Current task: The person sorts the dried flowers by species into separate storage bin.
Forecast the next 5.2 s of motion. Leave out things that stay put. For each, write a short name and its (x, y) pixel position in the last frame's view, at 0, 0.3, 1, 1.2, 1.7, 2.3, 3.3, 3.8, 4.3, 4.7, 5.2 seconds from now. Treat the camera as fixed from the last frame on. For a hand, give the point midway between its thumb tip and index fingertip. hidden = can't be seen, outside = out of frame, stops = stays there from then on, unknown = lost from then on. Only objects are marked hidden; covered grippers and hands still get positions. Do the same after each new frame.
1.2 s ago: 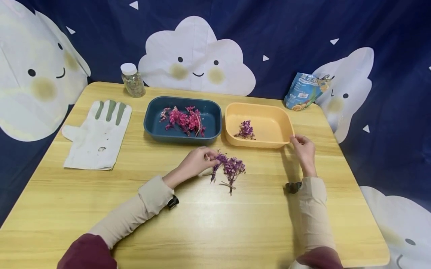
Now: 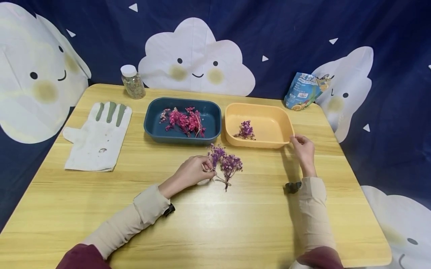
small purple dried flower sprig: (215, 156) (210, 159) (217, 153) (217, 153) (219, 158) (226, 131) (244, 117) (239, 122) stops
left hand: (212, 173) (208, 176) (205, 164) (205, 163) (205, 163) (215, 146) (236, 127) (235, 128) (227, 168) (224, 188) (220, 186)

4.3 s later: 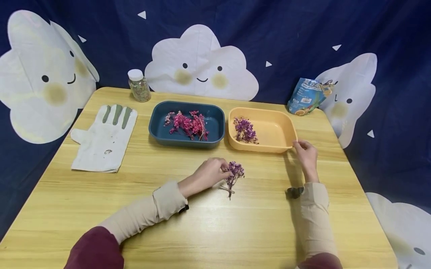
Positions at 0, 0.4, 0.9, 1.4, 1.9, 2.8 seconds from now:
purple dried flower bunch tied with twine: (234, 173) (233, 173) (235, 173) (243, 168) (256, 136) (266, 128)
left hand: (229, 171) (226, 191) (222, 189) (229, 181) (246, 150) (258, 139)

